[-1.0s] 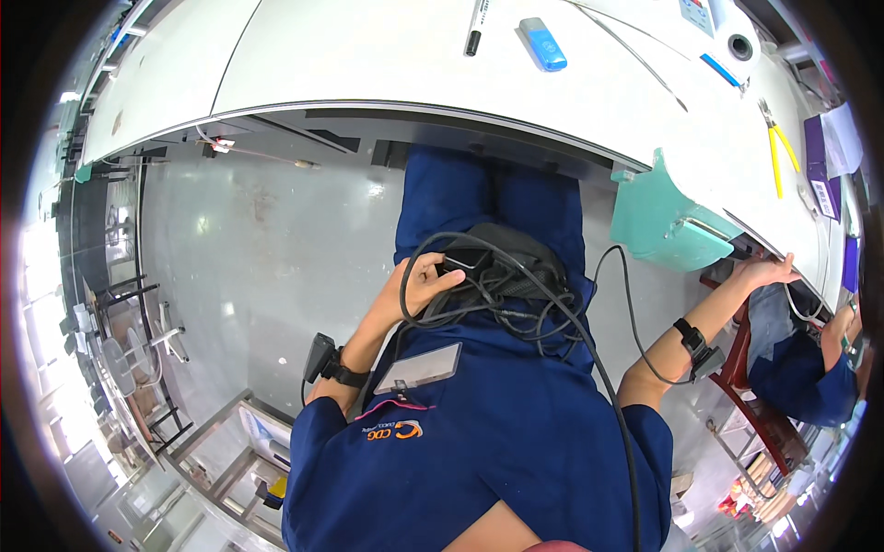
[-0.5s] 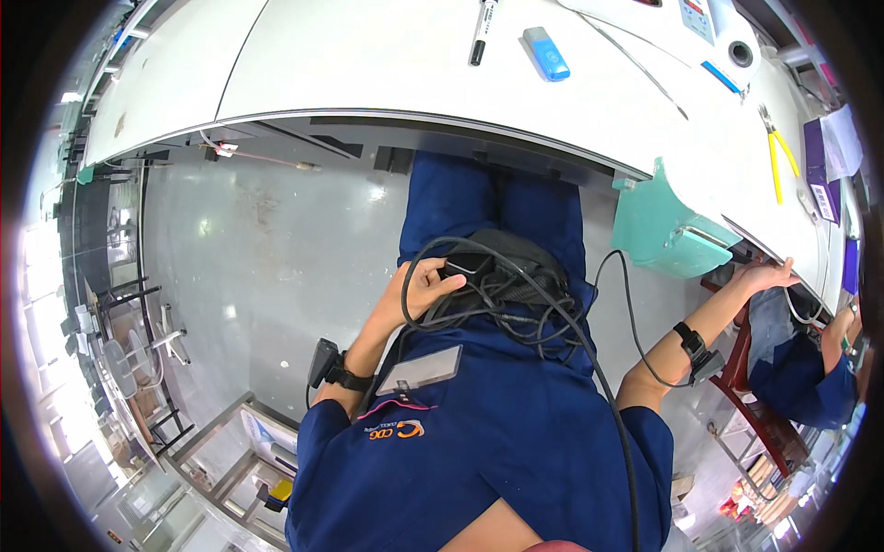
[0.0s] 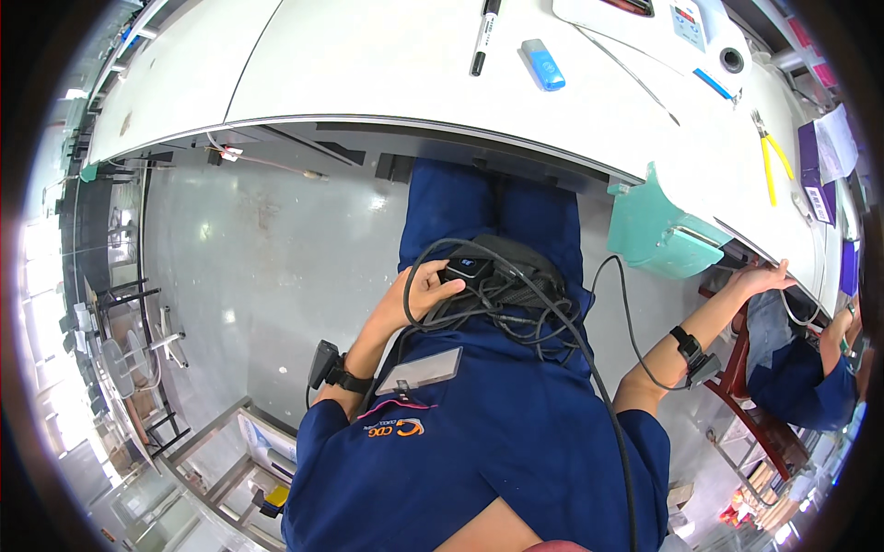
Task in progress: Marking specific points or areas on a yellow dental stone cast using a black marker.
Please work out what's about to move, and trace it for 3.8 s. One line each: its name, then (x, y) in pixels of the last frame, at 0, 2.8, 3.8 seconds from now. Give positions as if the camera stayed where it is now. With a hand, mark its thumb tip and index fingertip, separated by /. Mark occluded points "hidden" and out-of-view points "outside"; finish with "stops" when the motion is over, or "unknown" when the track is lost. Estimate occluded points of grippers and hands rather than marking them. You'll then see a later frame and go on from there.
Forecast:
left hand: (461, 285)/(455, 277) (244, 121)/(256, 106) unknown
right hand: (784, 258)/(796, 277) (767, 253)/(778, 272) unknown

